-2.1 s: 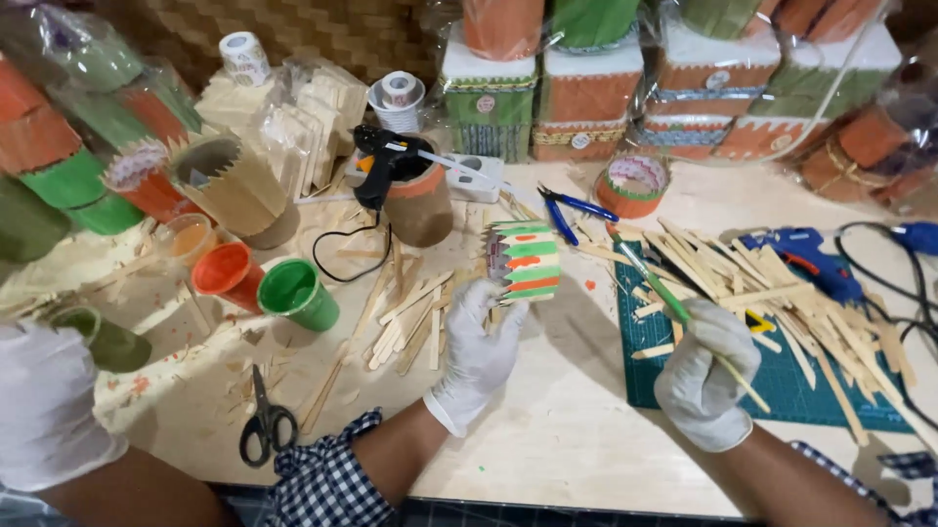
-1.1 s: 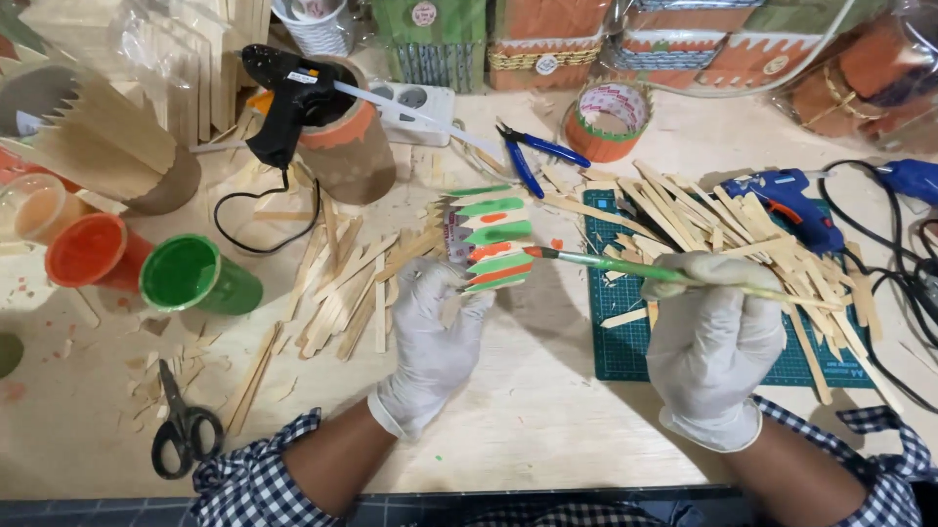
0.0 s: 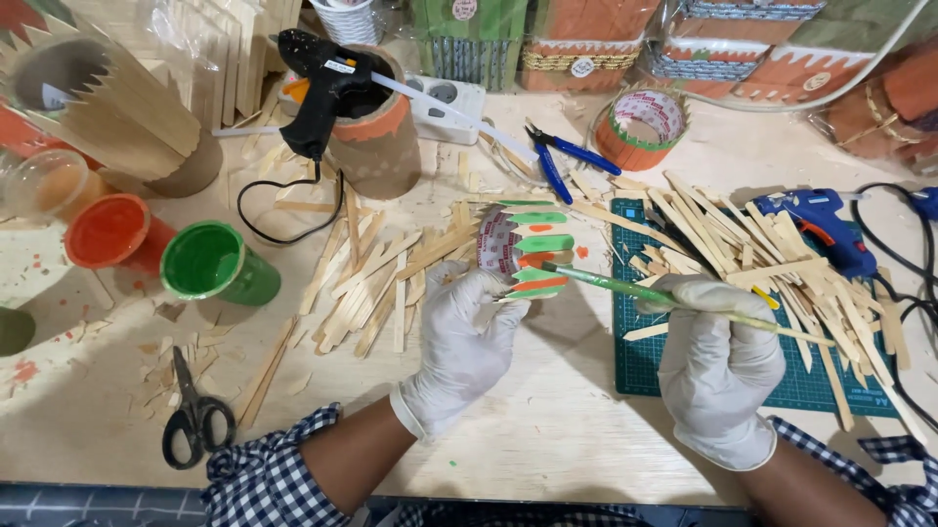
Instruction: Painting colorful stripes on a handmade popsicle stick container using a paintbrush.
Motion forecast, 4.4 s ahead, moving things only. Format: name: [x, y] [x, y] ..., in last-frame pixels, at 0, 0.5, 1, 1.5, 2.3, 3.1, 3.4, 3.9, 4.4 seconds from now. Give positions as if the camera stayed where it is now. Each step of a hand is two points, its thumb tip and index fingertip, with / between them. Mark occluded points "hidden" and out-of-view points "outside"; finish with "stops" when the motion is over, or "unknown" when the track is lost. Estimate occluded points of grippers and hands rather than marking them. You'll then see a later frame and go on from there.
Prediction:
green-handled paintbrush: [686, 303] [678, 305] [693, 303] [690, 301] [689, 303] [689, 308] [685, 307] [696, 305] [705, 307]
left hand: [522, 296]/[518, 290] [523, 298]/[517, 292] [524, 298]/[519, 296] [523, 301]/[513, 298] [528, 308]/[512, 305] stops
right hand: [712, 320]/[697, 304] [702, 318]/[688, 307] [720, 315]/[702, 299] [713, 312]/[698, 297] [719, 312]/[695, 304] [719, 316]/[696, 308] [714, 311]/[691, 304] [736, 315]/[710, 307] [743, 316]/[715, 306]

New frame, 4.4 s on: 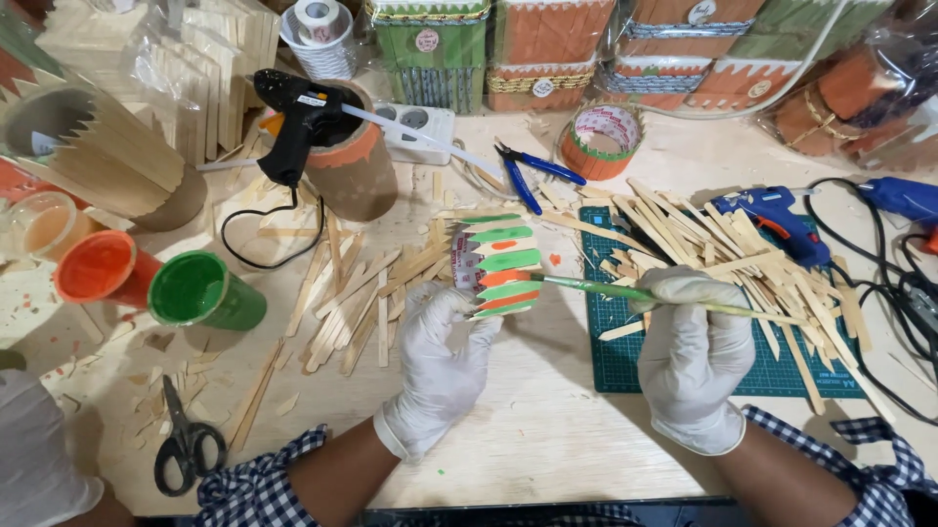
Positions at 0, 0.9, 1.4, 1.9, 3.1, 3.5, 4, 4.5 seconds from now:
green-handled paintbrush: [660, 299] [663, 297] [656, 304] [670, 295] [666, 302] [692, 293] [697, 296] [700, 305]
right hand: [692, 304]/[668, 297] [686, 302]/[667, 290] [683, 313]/[659, 302] [709, 298]/[680, 294] [694, 305]/[666, 303] [729, 299]/[708, 287] [728, 298]/[709, 293] [729, 310]/[701, 303]

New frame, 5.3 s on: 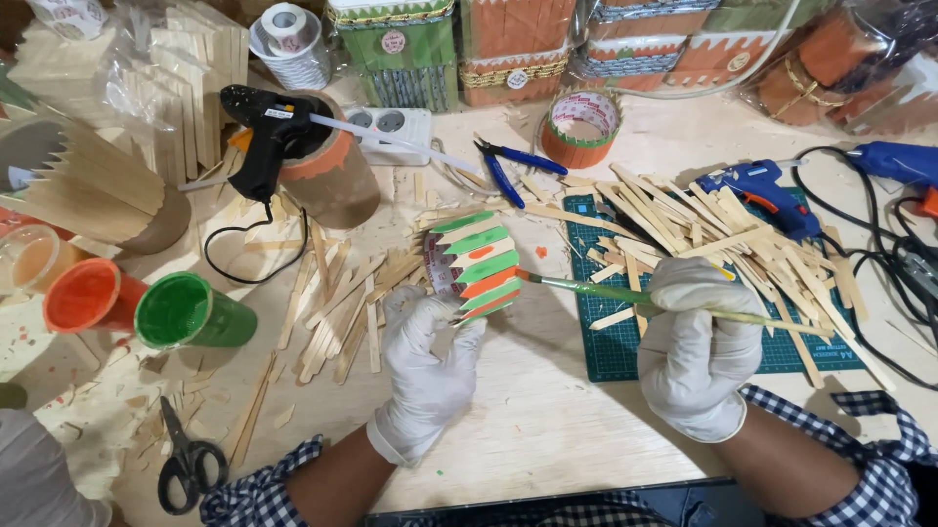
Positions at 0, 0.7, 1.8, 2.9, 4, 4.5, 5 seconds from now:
green and orange striped popsicle stick container: [473, 265] [475, 265] [475, 266] [475, 264] [497, 271] stops
green-handled paintbrush: [668, 302] [656, 301] [665, 286] [682, 288] [663, 281] [644, 299] [637, 294]
left hand: [477, 318]/[470, 310] [482, 311]/[470, 316] [476, 320]/[470, 313] [483, 315]/[469, 314] [504, 316]/[488, 321] [495, 320]/[489, 326] [482, 322]/[489, 310]
right hand: [695, 309]/[672, 305] [691, 303]/[661, 303] [692, 292]/[670, 282] [717, 291]/[690, 288] [710, 279]/[688, 278] [691, 301]/[662, 302] [679, 299]/[653, 289]

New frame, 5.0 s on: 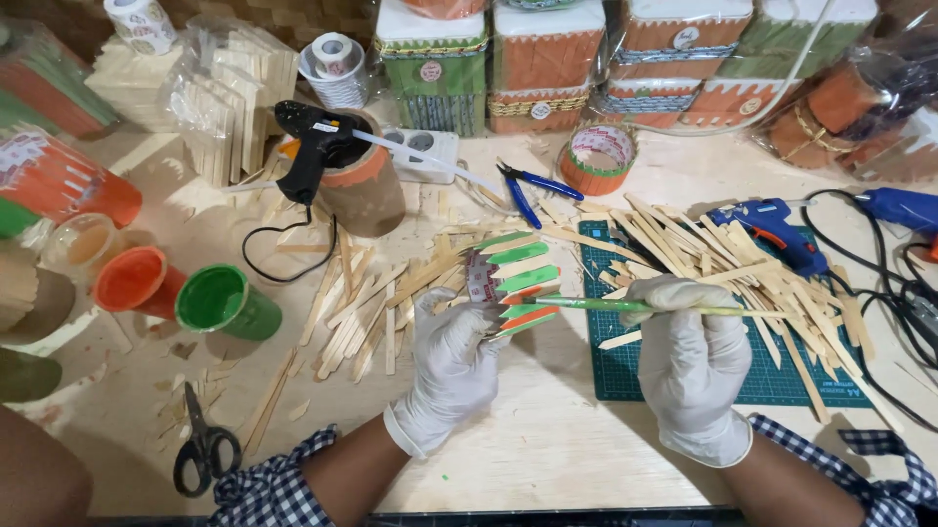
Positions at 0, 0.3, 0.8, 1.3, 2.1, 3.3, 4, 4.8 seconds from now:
green and orange striped popsicle stick container: [514, 283] [513, 282] [500, 274] [481, 260] [470, 244] [470, 245] [487, 258] [476, 253]
green-handled paintbrush: [646, 306] [651, 308] [678, 282] [733, 281] [700, 261] [718, 294] [684, 318] [712, 317]
left hand: [498, 327]/[506, 316] [495, 325]/[501, 330] [485, 321]/[480, 323] [478, 303]/[471, 270] [474, 289]/[470, 264] [465, 292]/[467, 280] [469, 306]/[481, 305] [466, 300]/[464, 296]
right hand: [686, 312]/[661, 303] [696, 315]/[675, 305] [717, 296]/[701, 283] [763, 296]/[761, 281] [739, 278]/[729, 264] [753, 307]/[757, 277] [716, 330]/[694, 310] [741, 323]/[723, 310]

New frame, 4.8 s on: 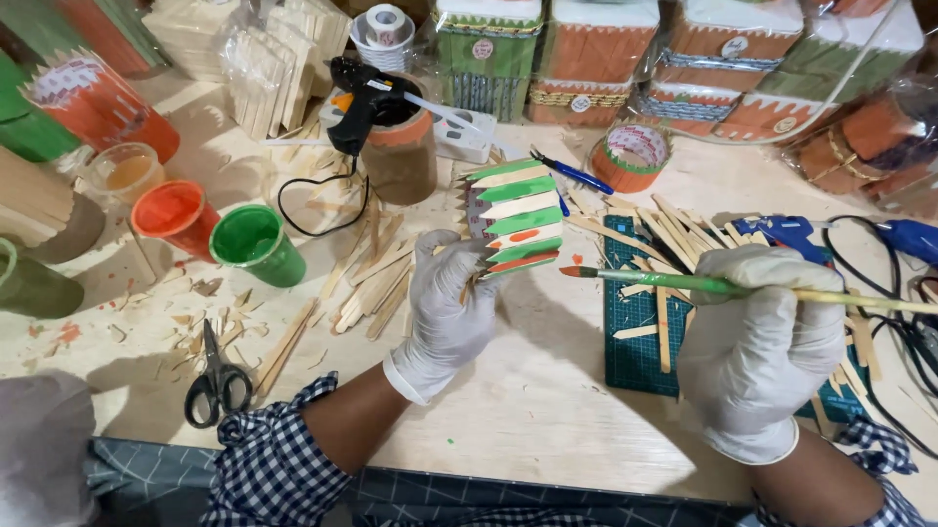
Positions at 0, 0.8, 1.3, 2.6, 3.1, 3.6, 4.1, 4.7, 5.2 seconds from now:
green-handled paintbrush: [747, 290] [686, 277] [664, 293] [657, 289] [689, 299] [683, 305] [698, 308] [663, 307] [662, 306]
right hand: [778, 295]/[758, 286] [685, 281]/[681, 261] [671, 295]/[669, 273] [652, 281]/[651, 274] [693, 301]/[680, 283] [685, 306]/[673, 288] [703, 326]/[695, 298] [669, 312]/[665, 295] [666, 307]/[656, 290]

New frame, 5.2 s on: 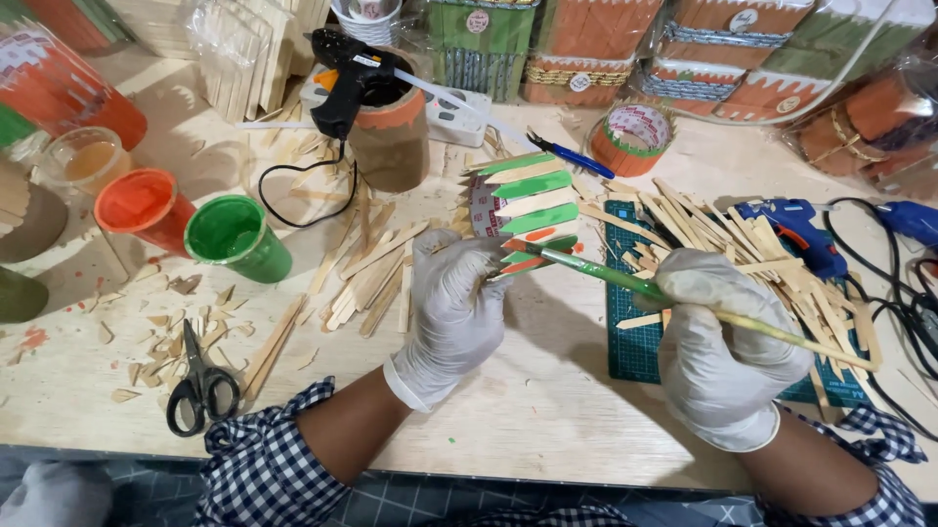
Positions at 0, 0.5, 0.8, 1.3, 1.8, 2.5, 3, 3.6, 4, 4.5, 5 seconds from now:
green-handled paintbrush: [686, 302] [720, 302] [697, 299] [758, 304] [744, 266] [746, 238] [767, 256] [758, 248] [747, 258] [824, 214] [826, 217]
left hand: [503, 261]/[513, 263] [493, 267]/[515, 249] [498, 260]/[502, 277] [498, 262]/[507, 263] [500, 252]/[511, 245] [499, 250]/[506, 230] [504, 253]/[508, 245] [500, 255]/[505, 242] [509, 257]/[514, 245] [495, 254]/[499, 234] [496, 248]/[501, 240]
right hand: [691, 303]/[679, 285] [724, 310]/[718, 289] [704, 304]/[687, 282] [760, 311]/[747, 292] [752, 276]/[746, 249] [757, 249]/[750, 229] [770, 257]/[778, 246] [782, 255]/[759, 238] [766, 267]/[748, 247] [828, 219]/[818, 205] [918, 285]/[879, 250]

